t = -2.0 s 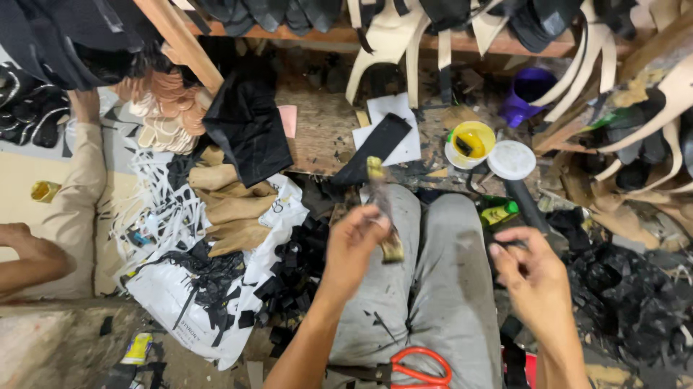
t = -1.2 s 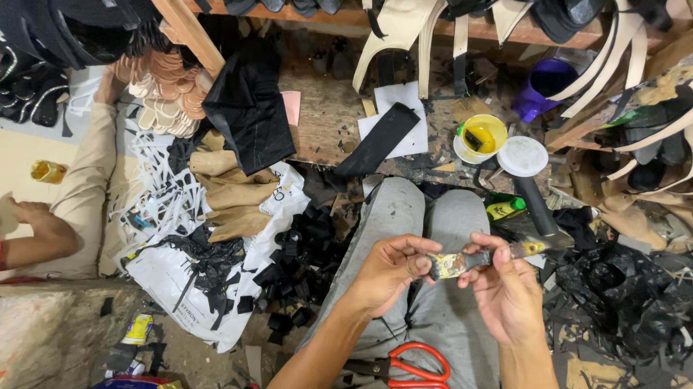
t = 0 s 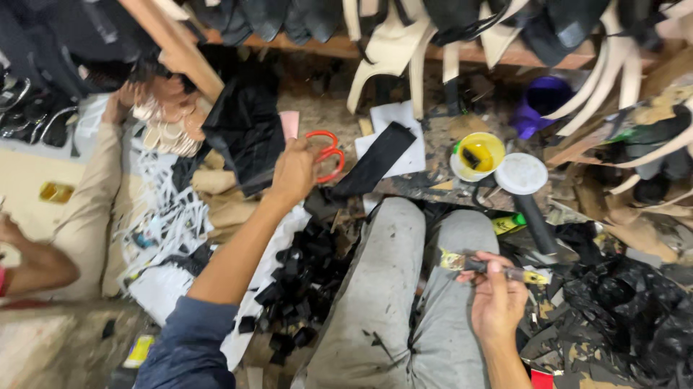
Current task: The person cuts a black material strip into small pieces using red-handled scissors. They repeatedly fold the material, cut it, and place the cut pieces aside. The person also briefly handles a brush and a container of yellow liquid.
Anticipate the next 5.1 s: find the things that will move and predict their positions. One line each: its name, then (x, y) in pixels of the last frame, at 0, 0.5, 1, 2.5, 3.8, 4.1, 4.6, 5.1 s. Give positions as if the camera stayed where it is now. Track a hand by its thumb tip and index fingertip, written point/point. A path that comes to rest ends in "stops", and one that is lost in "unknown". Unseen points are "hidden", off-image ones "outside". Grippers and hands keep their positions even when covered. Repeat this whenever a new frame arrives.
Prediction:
glue-stained brush: (493, 269) (488, 263) (488, 255) (461, 240) (268, 362) (251, 380) outside outside
red-handled scissors: (312, 158) (304, 143) (304, 143) (304, 143) hidden hidden hidden hidden
left hand: (322, 165)/(328, 143) (354, 163)/(354, 143) (417, 269)/(415, 231) (379, 259)/(365, 227) outside outside outside outside
right hand: (496, 264)/(482, 257) (492, 258)/(478, 251) (497, 250)/(479, 244) (457, 224)/(451, 234) (249, 356)/(254, 360) (233, 377)/(239, 381) outside outside

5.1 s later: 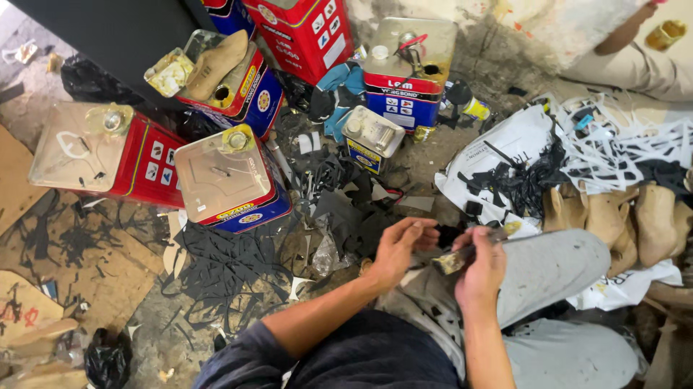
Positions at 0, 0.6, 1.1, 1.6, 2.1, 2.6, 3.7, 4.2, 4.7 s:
glue-stained brush: (476, 246) (344, 190) (332, 181) (330, 181) (334, 181) (353, 174) (347, 150) (317, 145) (257, 133)
left hand: (417, 224)/(432, 224) (247, 166)/(235, 155) (221, 158)/(201, 152) (200, 161)/(198, 158) (200, 169)/(172, 173) (277, 164)/(259, 135) (357, 153)/(352, 156) (322, 144)/(320, 147) (271, 120)/(274, 131)
right hand: (480, 230)/(472, 233) (341, 180)/(334, 188) (327, 169)/(321, 178) (327, 166)/(321, 177) (331, 168)/(325, 178) (352, 162)/(345, 169) (617, 371)/(637, 378) unknown

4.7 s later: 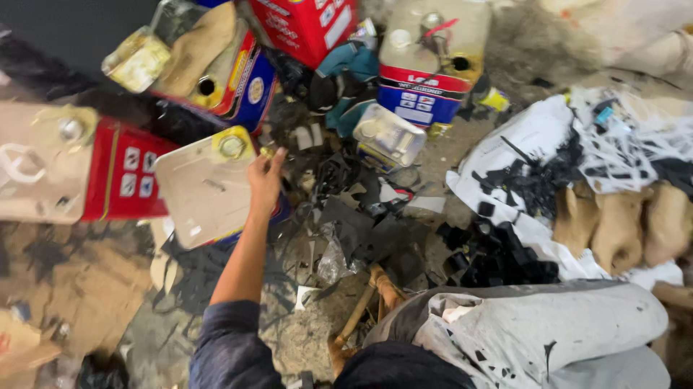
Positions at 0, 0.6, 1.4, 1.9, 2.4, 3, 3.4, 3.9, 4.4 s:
glue-stained brush: (266, 157) (241, 165) (255, 172) (261, 165) (262, 163) (261, 165) (266, 162) (270, 158) (270, 154)
yellow glue cup: hidden (329, 166) (311, 164) (305, 127) (289, 133) (279, 140) (288, 138) (307, 107) (305, 103)
left hand: (283, 142)/(286, 153) (249, 149)/(253, 148) (264, 157)/(261, 161) (269, 154)/(264, 157) (270, 155)/(267, 157) (269, 163)/(262, 160) (273, 159)/(268, 157) (278, 152)/(273, 150) (278, 150)/(271, 145)

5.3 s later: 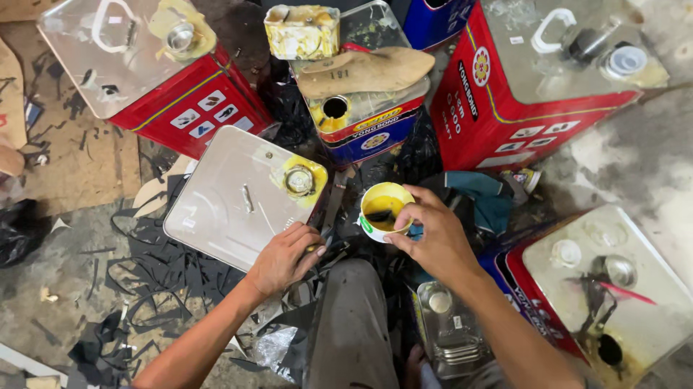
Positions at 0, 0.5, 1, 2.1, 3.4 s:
glue-stained brush: (313, 247) (307, 262) (254, 256) (209, 234) (184, 279)
yellow glue cup: (386, 212) (359, 205) (271, 229) (275, 235) (275, 235)
small rectangular metal can: (450, 326) (450, 326) (450, 326) (491, 191) (616, 243)
left hand: (323, 253)/(320, 246) (316, 265)/(314, 253) (268, 257)/(260, 242) (218, 236)/(208, 229) (201, 265)/(210, 254)
right hand: (390, 240)/(403, 229) (356, 235)/(368, 222) (276, 261)/(279, 210) (521, 247)/(564, 133) (300, 338)/(287, 290)

